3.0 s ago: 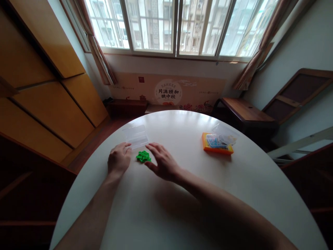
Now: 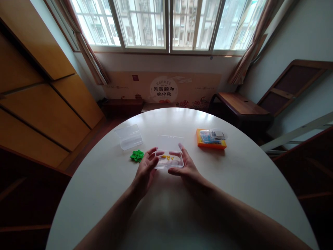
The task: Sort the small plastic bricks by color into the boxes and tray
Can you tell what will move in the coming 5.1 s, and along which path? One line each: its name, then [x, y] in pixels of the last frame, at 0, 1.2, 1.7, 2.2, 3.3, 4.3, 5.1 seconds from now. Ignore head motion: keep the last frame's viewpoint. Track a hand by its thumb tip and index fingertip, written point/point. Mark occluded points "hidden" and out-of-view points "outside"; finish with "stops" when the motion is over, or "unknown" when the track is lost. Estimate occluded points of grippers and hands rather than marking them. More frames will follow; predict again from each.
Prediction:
clear hinged plastic box: [169, 157] [174, 153] [110, 136] [107, 138] [158, 132] [151, 132] [151, 132]
small clear plastic box: [218, 135] [218, 135] [218, 135] [218, 135] [218, 135] [217, 135] [169, 163]
bunch of yellow bricks: [168, 158] hidden hidden hidden [146, 153] stops
left hand: [157, 156]/[156, 149] [169, 174]/[183, 170] [131, 151]/[92, 140] [122, 148]/[90, 141] [150, 157]/[144, 144] [152, 159]/[153, 152] [162, 170]/[166, 157]

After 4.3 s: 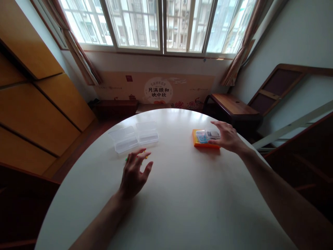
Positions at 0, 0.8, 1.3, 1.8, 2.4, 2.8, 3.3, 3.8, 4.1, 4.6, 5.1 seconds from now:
small clear plastic box: [213, 135] [166, 164] [166, 169] [159, 167] [153, 157] [159, 156] [156, 152] [115, 144] [116, 144] [120, 145] [145, 149]
bunch of brown bricks: hidden hidden [168, 170] [159, 169] [156, 158] [160, 159] [159, 157] [151, 156] [146, 156] [137, 156] [145, 154]
left hand: [149, 162]/[150, 154] [160, 172]/[164, 159] [162, 171]/[164, 163] [150, 154]/[152, 163] [157, 164]/[152, 150] [160, 165]/[160, 153] [157, 163]/[149, 151] [123, 150]/[103, 147] [121, 150]/[102, 147] [123, 152]/[107, 148] [144, 158]/[135, 147]
right hand: [208, 138]/[210, 123] [165, 176]/[163, 156] [164, 181]/[162, 158] [161, 179]/[160, 158] [155, 151]/[154, 151] [157, 146]/[154, 147] [158, 146]/[155, 147] [150, 138]/[148, 146] [135, 150]/[136, 152] [139, 151]/[136, 149] [152, 150]/[151, 146]

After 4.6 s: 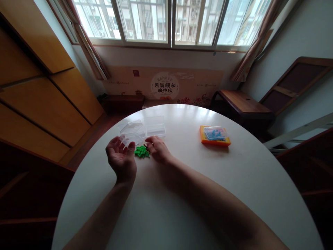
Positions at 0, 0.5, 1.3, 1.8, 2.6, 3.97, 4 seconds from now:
small clear plastic box: [131, 136] [155, 142] [174, 125] stops
clear hinged plastic box: [215, 133] [215, 133] [212, 131] [181, 165] [182, 165] [180, 159] [181, 157]
bunch of brown bricks: [148, 147] [157, 146] stops
bunch of blue bricks: [215, 134] [215, 134] [210, 132] [181, 166] [183, 167] [181, 160] [182, 159]
left hand: [135, 142]/[119, 138] [155, 150]/[146, 139] [157, 154]/[155, 145] [179, 174]/[180, 156] [178, 173]/[182, 161] [168, 156]/[168, 147] [172, 160]/[168, 145]
right hand: [148, 143]/[146, 142] [162, 143]/[160, 139] [203, 137]/[205, 121] [183, 177]/[178, 151] [187, 178]/[184, 150] [183, 174]/[187, 145] [184, 173]/[187, 145]

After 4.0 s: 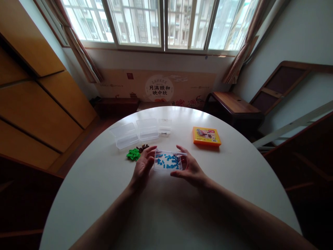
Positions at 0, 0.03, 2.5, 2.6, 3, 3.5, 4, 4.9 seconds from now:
clear hinged plastic box: [169, 160] [170, 159] [128, 137] [127, 136] [126, 137] [131, 139] [163, 137] [169, 126]
bunch of blue bricks: [170, 162] [170, 160] hidden hidden hidden [152, 148] stops
left hand: [155, 158]/[157, 149] [158, 162]/[157, 148] [136, 150]/[113, 139] [135, 149]/[114, 139] [132, 150]/[114, 141] [131, 150]/[116, 141] [144, 153]/[131, 142] [142, 152]/[132, 143]
right hand: [171, 175]/[176, 147] [171, 174]/[176, 147] [165, 142]/[163, 148] unknown

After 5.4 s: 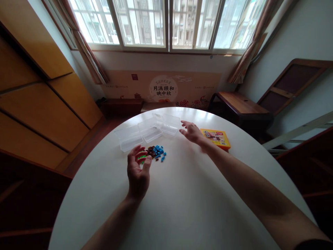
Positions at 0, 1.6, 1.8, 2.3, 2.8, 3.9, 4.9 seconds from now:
orange box with printed lid: [216, 140] [186, 172] [186, 174] [173, 164] [162, 149] [182, 143] [171, 147]
bunch of beige bricks: hidden [192, 177] [190, 178] [177, 169] [170, 156] hidden hidden
left hand: [150, 156]/[140, 147] [168, 161]/[169, 166] [171, 164]/[169, 170] [159, 157]/[161, 152] [165, 169]/[142, 147] [172, 169]/[172, 163] [165, 162]/[148, 158]
right hand: [181, 130]/[181, 122] [206, 192]/[204, 149] [202, 173]/[200, 151] [195, 162]/[191, 165] [179, 156]/[178, 151] [178, 148]/[169, 148] [177, 146]/[173, 149]

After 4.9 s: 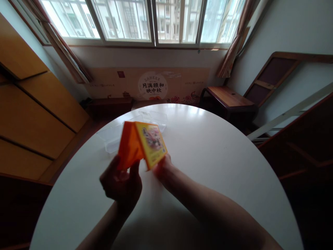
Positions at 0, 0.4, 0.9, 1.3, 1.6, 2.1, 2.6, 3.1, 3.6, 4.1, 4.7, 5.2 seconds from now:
orange box with printed lid: [140, 145] [103, 141] [109, 143] [143, 134] [146, 128] [138, 130] stops
pile of green bricks: [122, 160] [122, 160] [122, 160] [122, 160] [122, 160] [122, 160] [122, 160] [122, 160] [122, 160] [124, 162] [146, 167] [152, 171]
bunch of brown bricks: [137, 153] [137, 153] [137, 153] [137, 153] [137, 153] [137, 153] [137, 153] [137, 153] [137, 153] [134, 154] [152, 163] [162, 167]
bunch of blue bricks: [143, 152] [143, 152] [143, 152] [143, 152] [143, 152] [143, 152] [143, 152] [143, 152] [143, 152] [140, 154] [154, 168] [170, 167]
left hand: [138, 161]/[116, 159] [98, 154]/[76, 154] [103, 154]/[85, 154] [122, 153]/[117, 148] [111, 154]/[111, 151] [109, 157]/[109, 154] [79, 161]/[96, 148] outside/[184, 205] outside/[175, 199] [131, 166]/[128, 150] [154, 170]/[154, 152] [161, 155]/[157, 143]
right hand: [159, 144]/[154, 147] [150, 135]/[152, 146] [152, 136]/[152, 136] [154, 131]/[156, 129] [154, 125]/[157, 124] [155, 132]/[155, 129] [228, 144]/[218, 143] outside/[182, 206] outside/[183, 208] [137, 178]/[142, 146] [156, 186]/[149, 157] [175, 179]/[172, 153]

